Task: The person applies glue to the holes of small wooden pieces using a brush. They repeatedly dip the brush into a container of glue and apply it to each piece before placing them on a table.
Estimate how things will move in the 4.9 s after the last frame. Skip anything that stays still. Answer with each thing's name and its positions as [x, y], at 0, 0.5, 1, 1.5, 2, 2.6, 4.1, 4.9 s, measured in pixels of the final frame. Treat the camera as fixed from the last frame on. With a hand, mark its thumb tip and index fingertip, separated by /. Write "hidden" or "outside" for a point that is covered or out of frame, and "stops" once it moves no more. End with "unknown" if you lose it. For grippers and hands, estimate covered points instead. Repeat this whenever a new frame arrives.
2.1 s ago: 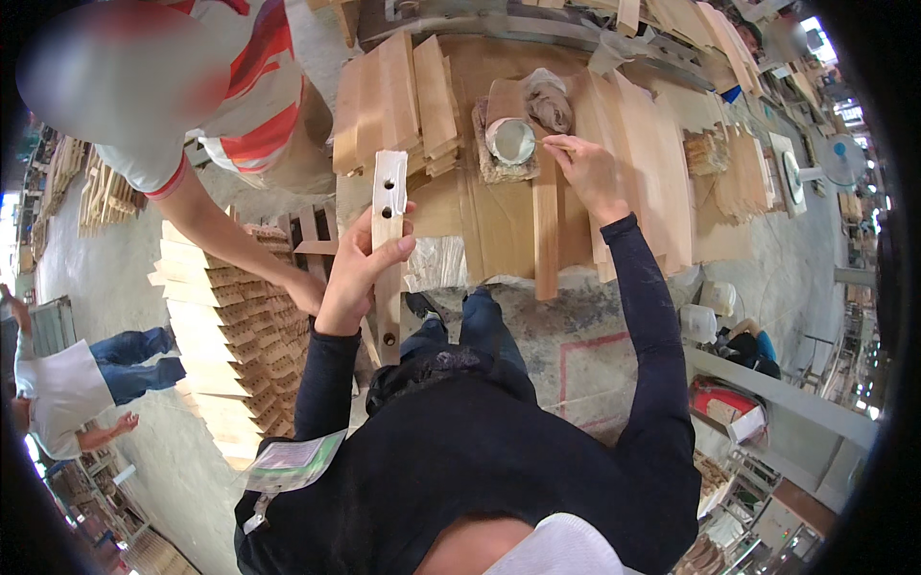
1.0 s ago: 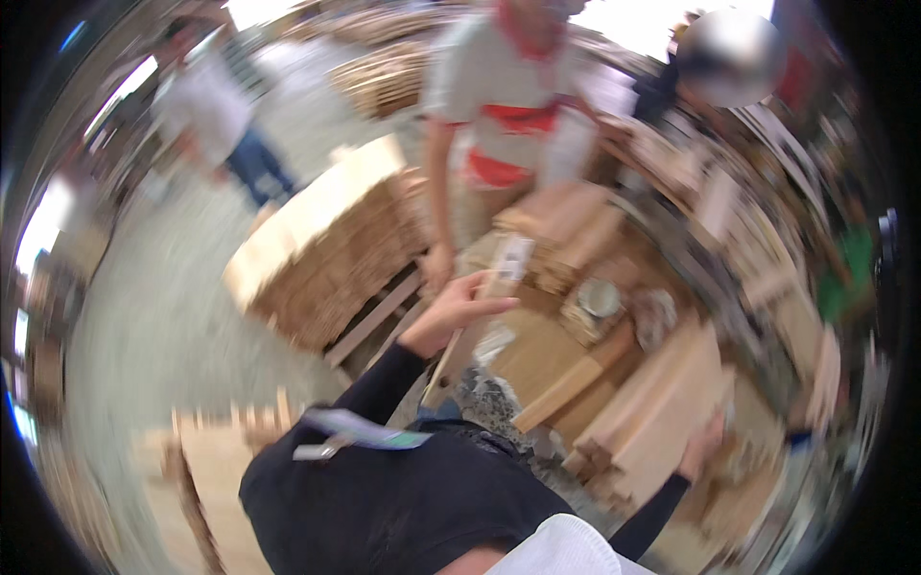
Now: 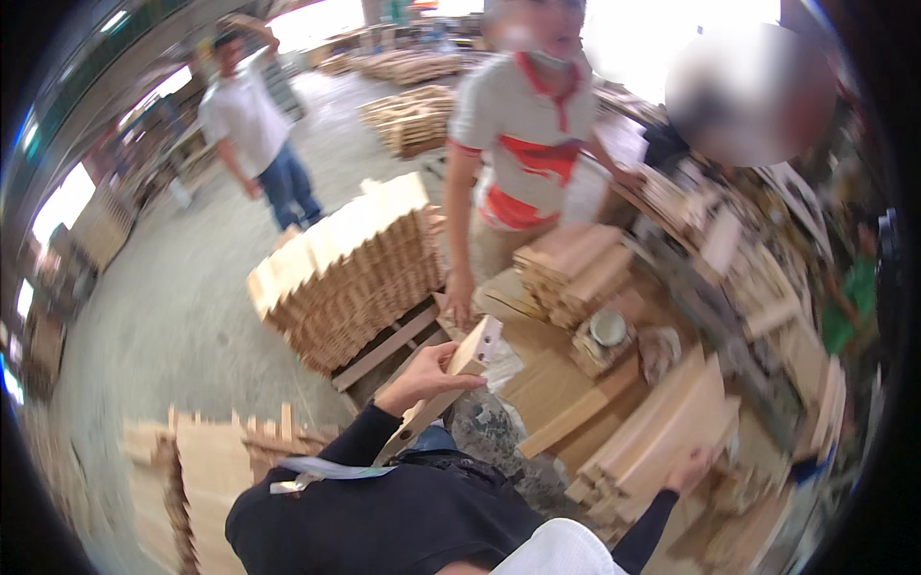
wooden piece with drilled holes: [448, 384] [497, 384] [510, 387] [512, 389] [508, 392] [506, 390] [617, 486] [580, 545]
thin glue brush: hidden [720, 475] [720, 475] [722, 476] [721, 475] [720, 474] [603, 509] hidden
left hand: [484, 383]/[478, 358] [529, 397]/[526, 367] [537, 399]/[538, 373] [537, 404]/[540, 375] [533, 409]/[535, 379] [528, 409]/[530, 373] [659, 491]/[664, 492] [600, 555]/[615, 553]
right hand: [699, 449]/[703, 448] [696, 450]/[709, 450] [697, 451]/[710, 451] [696, 451]/[708, 451] [696, 450]/[708, 450] [696, 451]/[709, 450] [607, 495]/[622, 510] [576, 547]/[586, 540]

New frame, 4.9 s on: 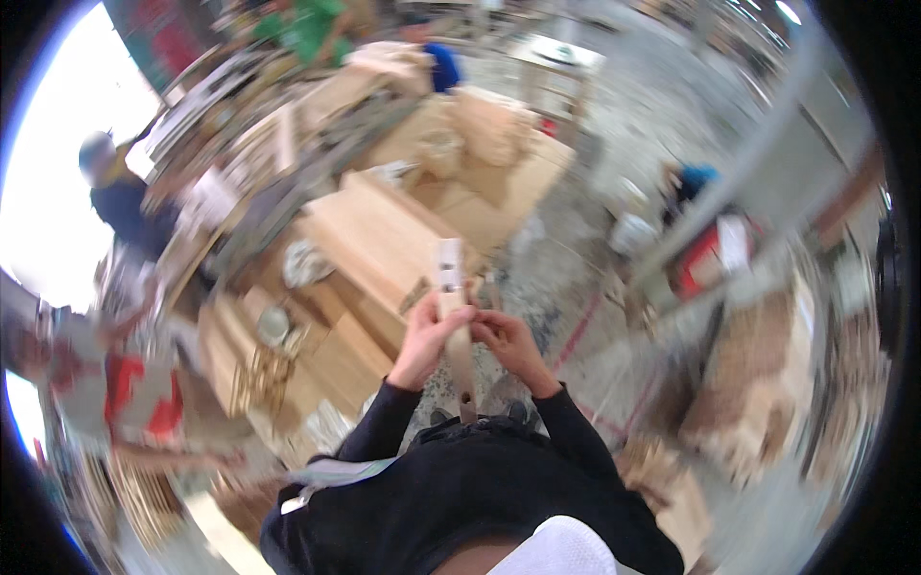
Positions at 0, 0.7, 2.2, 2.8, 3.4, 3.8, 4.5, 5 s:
wooden piece with drilled holes: [456, 328] [420, 368] [479, 338] [545, 227] [555, 193] [565, 196] [586, 200] [596, 196]
thin glue brush: hidden hidden [524, 301] [584, 236] [600, 192] [618, 203] [625, 248] [624, 238]
left hand: [462, 304]/[463, 285] [433, 343]/[416, 316] [483, 323]/[463, 298] [546, 210]/[535, 211] [565, 200]/[557, 199] [574, 203]/[564, 201] [595, 203]/[580, 202] [604, 199]/[590, 198]
right hand: [469, 323]/[462, 313] [437, 340]/[427, 330] [494, 341]/[489, 329] [564, 259]/[560, 248] [586, 193]/[585, 195] [611, 202]/[609, 205] [630, 245]/[630, 253] [629, 238]/[628, 247]

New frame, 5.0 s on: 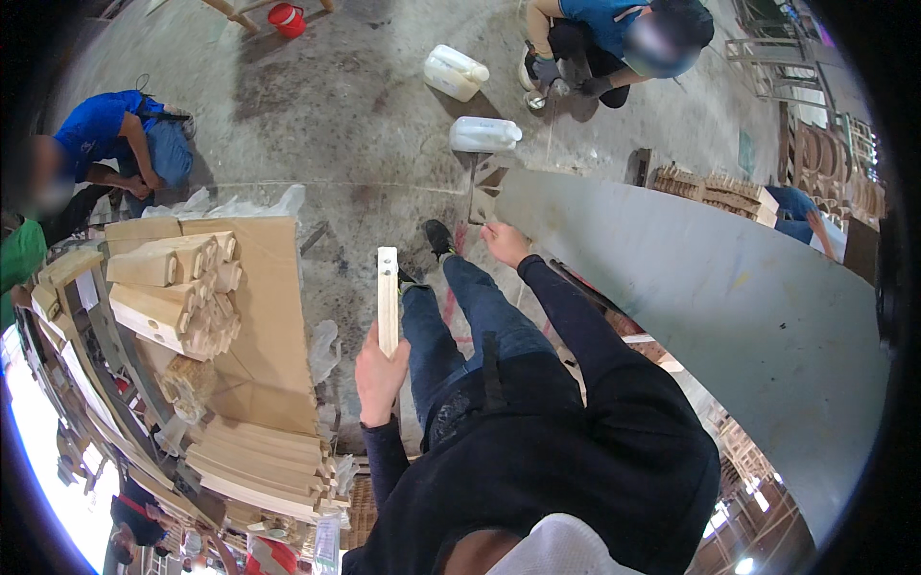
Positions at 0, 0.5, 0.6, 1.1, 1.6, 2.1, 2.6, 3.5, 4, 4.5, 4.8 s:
wooden piece with drilled holes: [389, 319] [381, 322] [380, 322] [297, 387] [277, 499] [329, 411] [333, 415] [312, 421] [312, 413] [314, 397] [319, 393]
thin glue brush: [476, 224] [473, 225] [469, 227] hidden hidden hidden hidden [440, 210] [455, 208] [464, 219] [467, 211]
left hand: [401, 343]/[381, 322] [395, 346]/[376, 326] [395, 347]/[377, 328] [324, 409]/[322, 405] [274, 494]/[278, 486] [338, 415]/[338, 400] [346, 421]/[336, 401] [338, 430]/[339, 423] [330, 420]/[333, 414] [344, 414]/[336, 402] [348, 412]/[331, 391]
right hand: [484, 228]/[486, 235] [481, 221]/[486, 226] [479, 219]/[485, 224] [482, 190]/[488, 197] [458, 138]/[462, 145] [447, 158]/[453, 165] [462, 165]/[467, 174] [460, 201]/[467, 203] [472, 215]/[476, 222] [465, 198]/[473, 200] [472, 187]/[478, 192]

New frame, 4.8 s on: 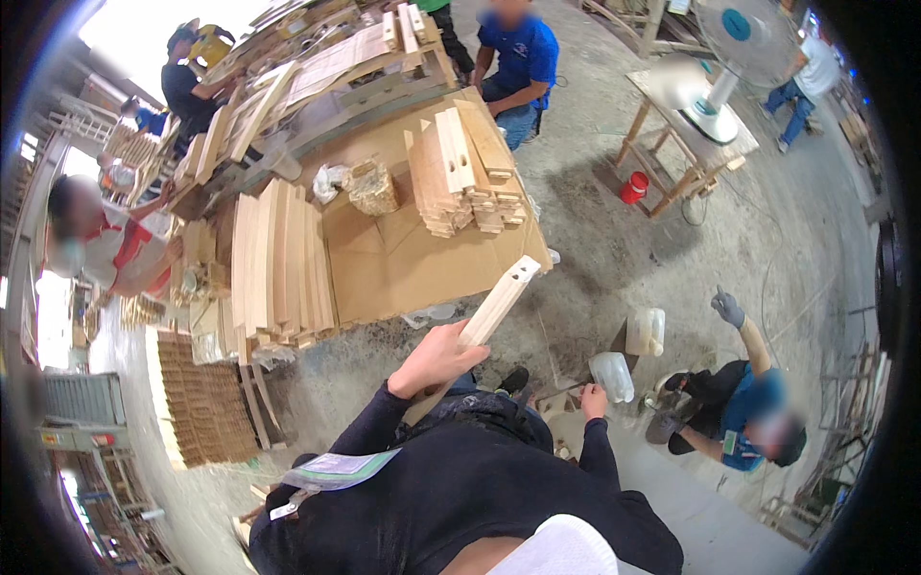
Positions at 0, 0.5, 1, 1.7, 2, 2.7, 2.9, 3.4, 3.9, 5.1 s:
wooden piece with drilled holes: [482, 323] [482, 329] [483, 327] [430, 344] [351, 361] [246, 416] [242, 421] [195, 374] [167, 316] [156, 241]
thin glue brush: [567, 390] [566, 389] [567, 390] hidden hidden [342, 255] [298, 245] [289, 240] [304, 239] [294, 248]
left hand: [482, 350]/[476, 333] [486, 349]/[482, 331] [487, 350]/[480, 333] [438, 366]/[433, 346] [356, 382]/[356, 361] [251, 426]/[255, 421] [246, 429]/[252, 428] [200, 382]/[205, 383] [171, 329]/[173, 314] [159, 262]/[151, 235]
right hand: [587, 383]/[584, 390] [589, 383]/[585, 389] [586, 379]/[585, 386] [595, 364]/[596, 369] [579, 339]/[584, 344] [340, 279]/[348, 275] [290, 266]/[294, 264] [283, 259]/[283, 239] [291, 254]/[300, 237] [288, 259]/[295, 243]

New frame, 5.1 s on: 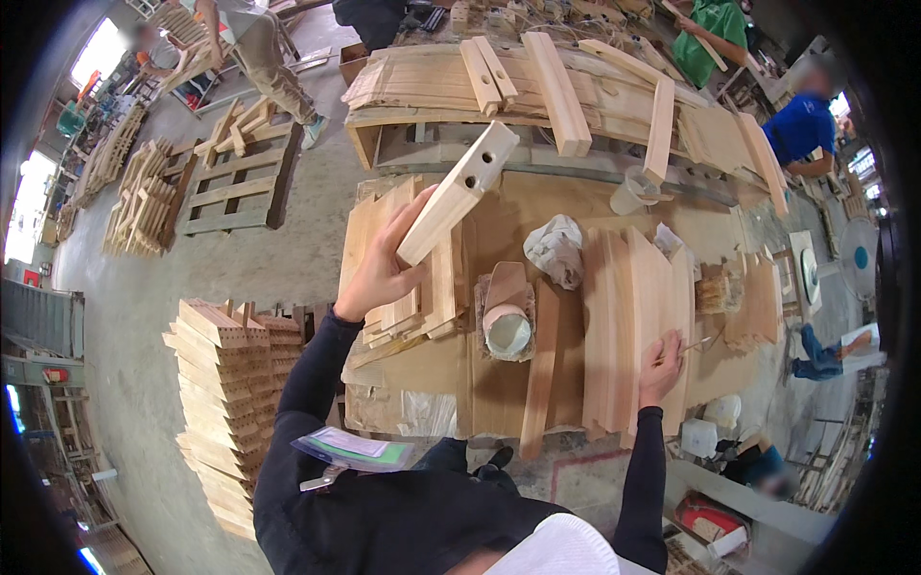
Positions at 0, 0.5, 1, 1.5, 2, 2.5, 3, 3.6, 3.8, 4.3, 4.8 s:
wooden piece with drilled holes: [442, 213] [417, 296] [449, 395] [468, 429] [475, 445] [427, 430] [402, 429] [385, 416] [403, 428] [432, 443] [442, 456]
thin glue brush: [694, 345] [693, 334] [696, 352] [668, 453] [617, 474] [562, 355] [549, 318] [620, 340] [597, 434] [542, 487] [564, 462]
left hand: [417, 262]/[432, 188] [384, 341]/[390, 267] [429, 449]/[435, 395] [463, 472]/[458, 427] [459, 480]/[464, 439] [430, 476]/[419, 443] [409, 472]/[395, 438] [412, 450]/[390, 418] [421, 464]/[405, 426] [435, 481]/[426, 438] [440, 485]/[432, 450]
right hand: [660, 344]/[675, 330] [656, 333]/[671, 322] [701, 374]/[696, 331] [693, 456]/[668, 443] [634, 476]/[618, 464] [557, 347]/[554, 347] [538, 320]/[542, 315] [587, 332]/[579, 321] [597, 430]/[580, 412] [532, 485]/[532, 480] [557, 461]/[555, 454]

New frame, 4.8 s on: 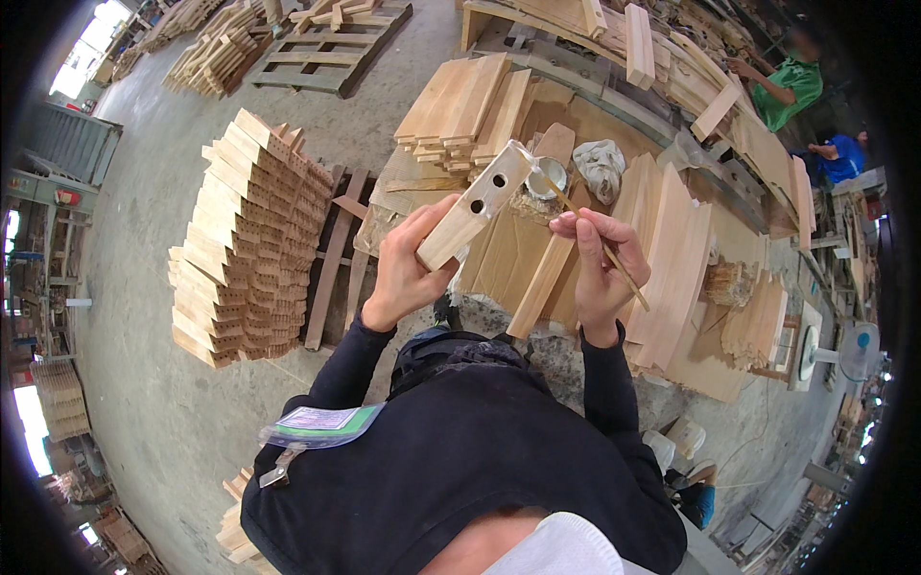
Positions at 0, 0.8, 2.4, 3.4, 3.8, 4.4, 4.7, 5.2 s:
wooden piece with drilled holes: [465, 216] [459, 219] [448, 234] [420, 206] [425, 214] [422, 182] [412, 173] [417, 156]
thin glue brush: [587, 230] [566, 261] [541, 240] [552, 247] [578, 217] [541, 208] [502, 180] [515, 140]
left hand: [446, 257]/[460, 201] [443, 260]/[453, 207] [451, 283]/[488, 225] [400, 238]/[413, 161] [407, 243]/[419, 171] [413, 232]/[418, 182] [399, 220]/[406, 176] [401, 191]/[412, 146]
right hand: [581, 225]/[581, 216] [546, 249]/[553, 242] [530, 243]/[537, 234] [547, 253]/[551, 244] [570, 211]/[570, 202] [546, 210]/[543, 200] [489, 175]/[490, 163] [515, 138]/[514, 130]

